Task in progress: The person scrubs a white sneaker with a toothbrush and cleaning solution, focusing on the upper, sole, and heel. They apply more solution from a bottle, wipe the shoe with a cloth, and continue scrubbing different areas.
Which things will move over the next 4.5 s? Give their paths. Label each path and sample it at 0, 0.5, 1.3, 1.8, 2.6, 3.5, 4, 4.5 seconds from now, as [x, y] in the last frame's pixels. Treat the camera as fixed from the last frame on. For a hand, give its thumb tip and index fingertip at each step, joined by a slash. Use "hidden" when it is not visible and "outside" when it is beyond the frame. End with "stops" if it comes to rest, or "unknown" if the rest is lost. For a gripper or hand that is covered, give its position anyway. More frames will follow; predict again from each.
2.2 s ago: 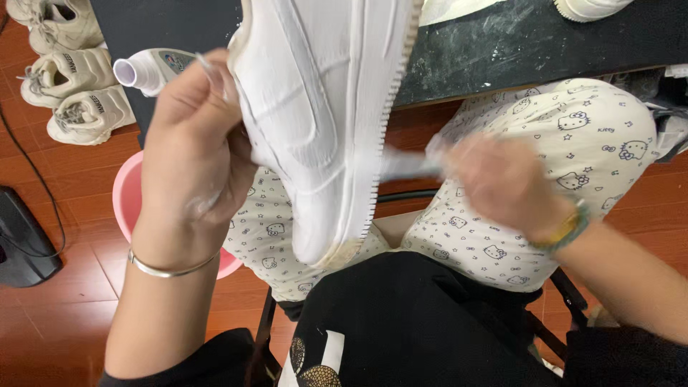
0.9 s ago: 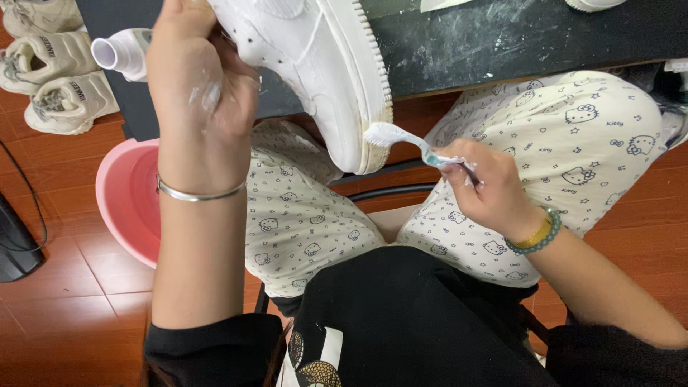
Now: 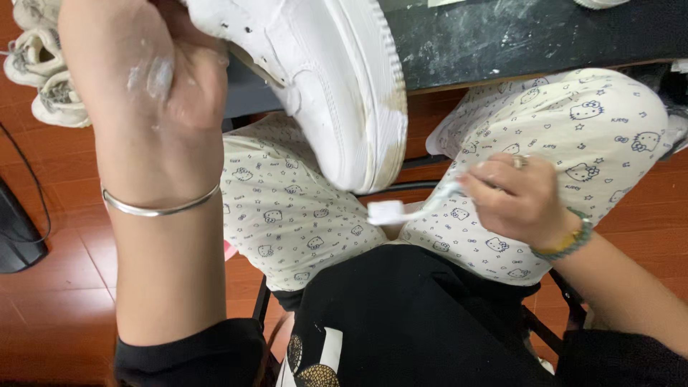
white sneaker with brown heel tab: [323, 70] [322, 69] [316, 82] [310, 70] [308, 84] [334, 59] [328, 15] outside
white and teal toothbrush: [432, 202] [431, 168] [422, 114] [423, 161] [427, 157] [466, 109] [544, 69] [544, 66]
left hand: [123, 4]/[135, 24] outside/[179, 1] [205, 6]/[205, 21] [189, 0]/[188, 3] [182, 22]/[192, 32] outside unknown
right hand: [455, 181]/[461, 176] [458, 160]/[458, 155] [470, 120]/[475, 119] [466, 138]/[474, 139] [468, 135]/[469, 140] [496, 111]/[502, 106] [535, 94]/[544, 99] [531, 94]/[542, 102]

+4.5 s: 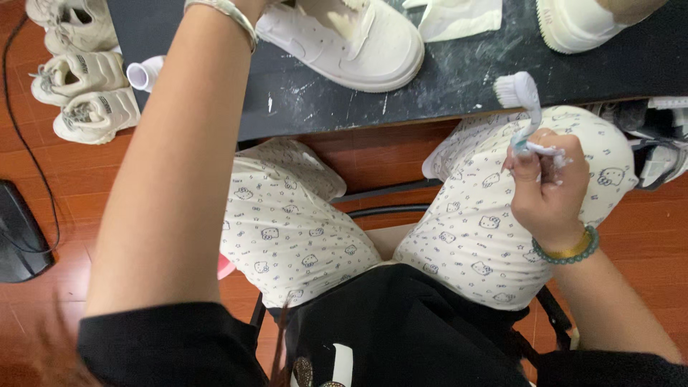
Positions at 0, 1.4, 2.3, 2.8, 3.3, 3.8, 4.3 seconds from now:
white sneaker with brown heel tab: [339, 38] [339, 78] [327, 108] [328, 118] [323, 147] [320, 149] [327, 153]
white and teal toothbrush: [530, 127] [505, 141] [482, 190] [482, 166] [473, 191] [466, 240] [474, 209]
left hand: outside [241, 14]/[257, 29] [235, 103]/[256, 94] [234, 114]/[252, 106] [231, 135]/[249, 138] [234, 137]/[248, 153] [240, 137]/[252, 167]
right hand: [519, 150]/[529, 157] [506, 167]/[514, 164] [514, 200]/[525, 183] [500, 191]/[509, 175] [496, 213]/[499, 194] [499, 233]/[506, 228] [516, 231]/[515, 215]

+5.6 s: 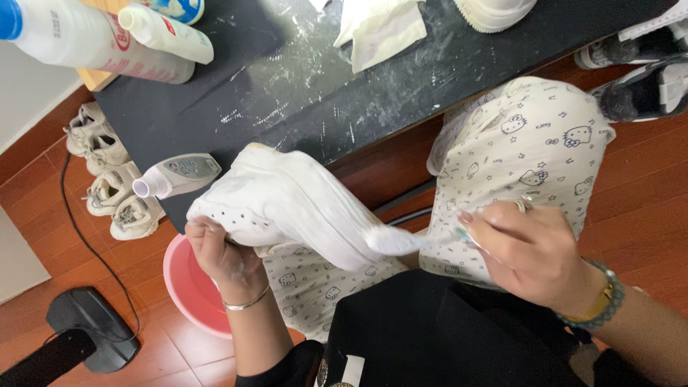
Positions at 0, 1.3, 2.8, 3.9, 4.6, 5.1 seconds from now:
white sneaker with brown heel tab: [288, 206] [290, 203] [313, 186] [258, 121] [280, 158] [280, 155]
white and teal toothbrush: [435, 239] [467, 233] [406, 147] [483, 123] [456, 137] [495, 160]
left hand: [208, 214]/[225, 201] [227, 241]/[243, 230] [278, 209]/[285, 223] [179, 143]/[198, 112] [257, 177]/[257, 174] unknown
right hand: [467, 230]/[464, 218] [493, 227]/[483, 218] [458, 157]/[440, 151] [482, 146]/[488, 149] [471, 155]/[452, 170] [467, 195]/[459, 193]

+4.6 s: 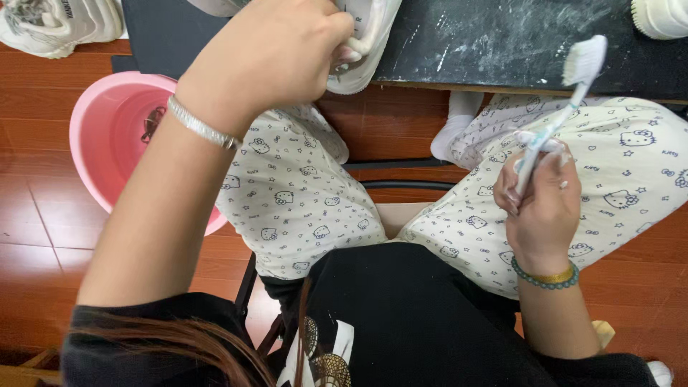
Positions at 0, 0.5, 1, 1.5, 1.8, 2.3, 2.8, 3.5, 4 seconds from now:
white sneaker with brown heel tab: [365, 38] [419, 12] outside [469, 4] outside outside outside [457, 9] outside
white and teal toothbrush: [554, 124] [623, 153] [579, 122] [565, 137] [594, 111] [669, 85] [610, 45] [577, 112] [587, 117]
right hand: [555, 149]/[525, 155] [566, 178]/[551, 173] [613, 146]/[629, 117] [637, 158]/[651, 119] [650, 168]/[683, 138] [676, 171]/outside [637, 122]/[667, 85] [620, 142]/[662, 106] [620, 154]/[660, 105]

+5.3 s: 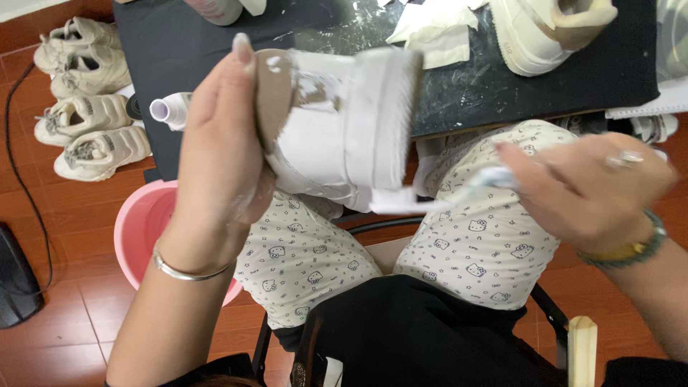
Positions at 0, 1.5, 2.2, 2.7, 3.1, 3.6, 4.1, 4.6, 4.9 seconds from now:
white sneaker with brown heel tab: [335, 124] [332, 93] [332, 101] [327, 104] stops
white and teal toothbrush: [457, 197] [471, 178] [514, 131] [470, 157] [411, 188] [388, 184] [397, 161] [414, 189] [434, 261]
small white cleaning solution bottle: [172, 110] [172, 110] [172, 110] [172, 110] [190, 119] [216, 90] [238, 121] [297, 187] [292, 310]
left hand: [239, 48]/[288, 76] [370, 121]/[354, 120] [389, 176]/[379, 171] [276, 163]/[243, 155] [236, 127]/[172, 114] [238, 108]/[206, 83] [247, 128]/[243, 94] [289, 188]/[308, 152] [319, 319]/[347, 237]
right hand: [489, 175]/[494, 148] [488, 188]/[488, 181] [510, 172]/[494, 183] [500, 181]/[459, 168] [436, 231]/[425, 160] [428, 224]/[429, 162] [449, 199]/[441, 144] [450, 212]/[433, 169] [484, 326]/[435, 268]

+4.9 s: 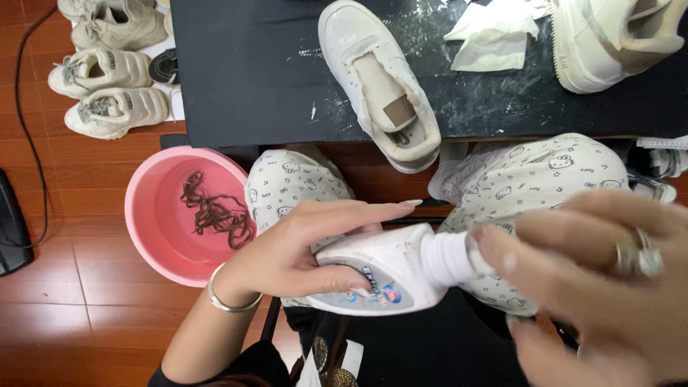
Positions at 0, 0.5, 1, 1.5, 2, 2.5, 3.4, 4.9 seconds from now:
white and teal toothbrush: [478, 253] [469, 268] [477, 213] [458, 177] [474, 179] [467, 188] [517, 181] [437, 135]
small white cleaning solution bottle: [387, 271] [361, 272] [391, 211] [307, 150] [300, 140] [251, 72] [242, 71] [242, 71]
left hand: [365, 294]/[400, 217] [360, 272]/[391, 228] [374, 233]/[388, 183] [295, 166]/[298, 145] [288, 157]/[284, 129] [264, 87]/[238, 72] [384, 148]/[385, 135] [399, 146]/[399, 122]
right hand: [522, 321]/[484, 258] [515, 300]/[504, 283] [488, 213]/[517, 195] [544, 180]/[578, 164] [563, 188]/[581, 180] [534, 191]/[535, 177] [549, 209]/[554, 189] [474, 165]/[467, 140]

